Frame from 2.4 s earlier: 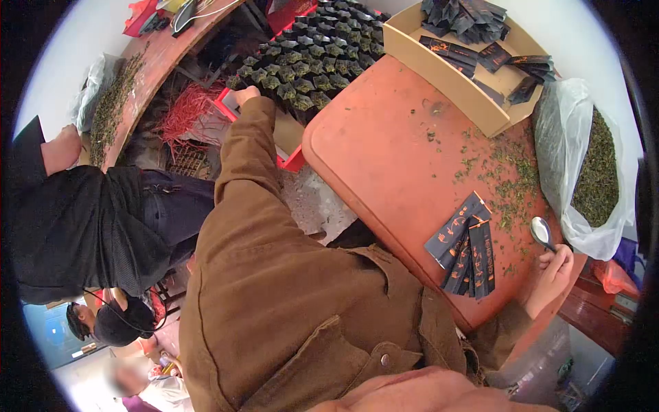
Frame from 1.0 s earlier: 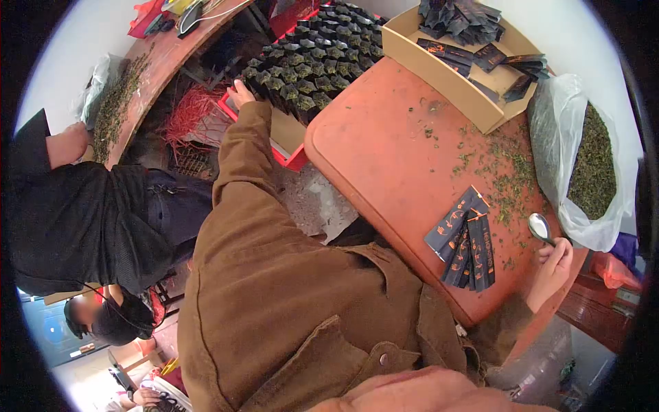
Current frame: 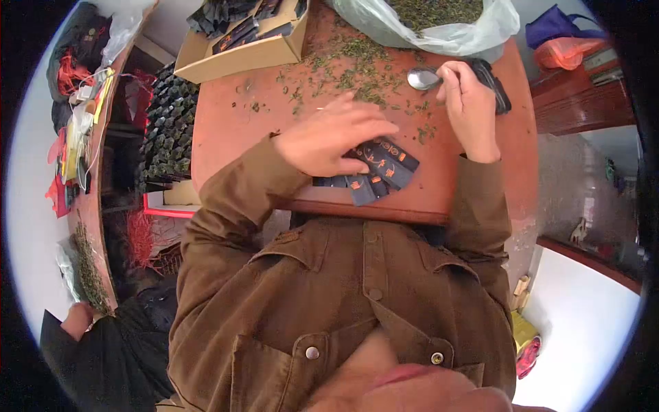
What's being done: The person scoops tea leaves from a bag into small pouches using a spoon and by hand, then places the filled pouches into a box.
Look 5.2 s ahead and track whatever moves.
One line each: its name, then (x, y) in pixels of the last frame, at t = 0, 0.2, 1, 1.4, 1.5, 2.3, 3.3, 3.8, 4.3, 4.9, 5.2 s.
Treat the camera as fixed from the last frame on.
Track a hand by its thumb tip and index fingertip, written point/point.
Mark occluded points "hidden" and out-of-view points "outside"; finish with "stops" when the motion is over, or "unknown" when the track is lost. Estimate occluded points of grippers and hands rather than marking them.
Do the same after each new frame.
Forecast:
metal spoon: (426, 79) (432, 79) (438, 71) (428, 82) (436, 78) (428, 61) (426, 13) outside (401, 41) (401, 37) (414, 46)
black pouch with orange print: (391, 158) (394, 144) (382, 73) (402, 79) (411, 75) (392, 65) (376, 49) (372, 46) (377, 55) (379, 52) (388, 58)
left hand: (360, 165)/(396, 130) (371, 152)/(407, 119) (374, 94)/(373, 51) (386, 94)/(382, 54) (385, 90)/(385, 55) (383, 78)/(375, 42) (371, 65)/(353, 36) (366, 63)/(348, 33) (372, 72)/(356, 36) (373, 71)/(358, 29) (379, 77)/(366, 36)
right hand: (445, 71)/(443, 71) (449, 71)/(447, 71) (468, 75)/(456, 74) (451, 74)/(438, 73) (457, 70)/(446, 67) (464, 73)/(449, 71) outside/(443, 6) outside (429, 20)/(412, 30) (423, 32)/(415, 36) (434, 29)/(416, 38)

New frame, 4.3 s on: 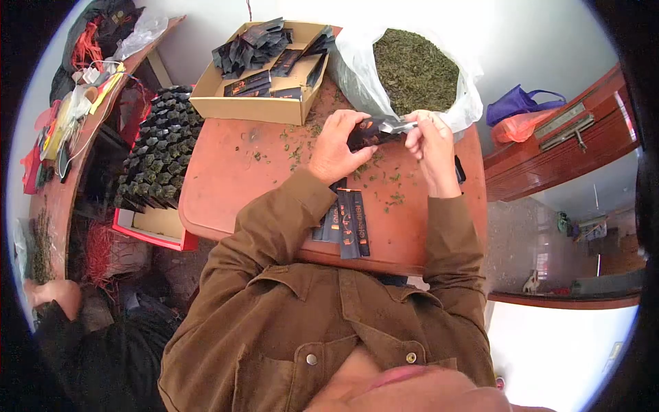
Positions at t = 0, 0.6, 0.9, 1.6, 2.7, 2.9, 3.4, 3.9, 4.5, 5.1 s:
metal spoon: (397, 127) (401, 126) (407, 132) (407, 133) (407, 130) (423, 114) (401, 106) (419, 101) (390, 115) (408, 99)
black pouch with orange print: (371, 133) (373, 131) (378, 137) (379, 141) (372, 133) (367, 124) stops
left hand: (370, 148)/(365, 117) (371, 147)/(369, 112) (375, 153)/(373, 118) (378, 159)/(379, 118) (369, 146)/(367, 115) (365, 140)/(358, 109) stops
right hand: (422, 114)/(407, 119) (418, 125)/(410, 126) (424, 121)/(409, 126) (428, 126)/(411, 129) (434, 126)/(426, 124) (458, 114)/(447, 110) (418, 96)/(408, 98) (445, 94)/(434, 95) (400, 111)/(396, 109) (423, 91)/(417, 91)

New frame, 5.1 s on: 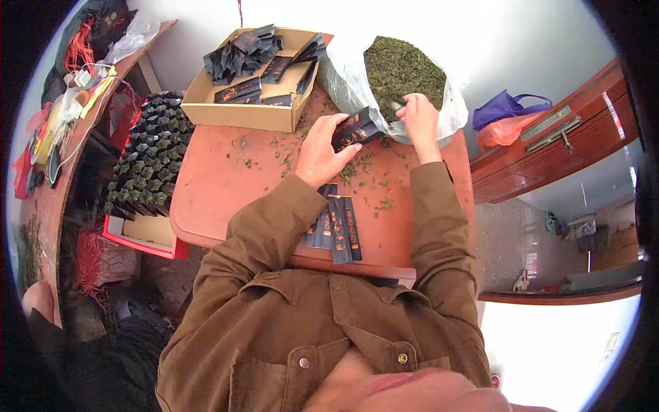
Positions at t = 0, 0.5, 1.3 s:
metal spoon: (396, 106) (401, 106) (383, 119)
right hand: (412, 98)/(406, 98) (419, 101)/(410, 99) (395, 115)/(389, 110)

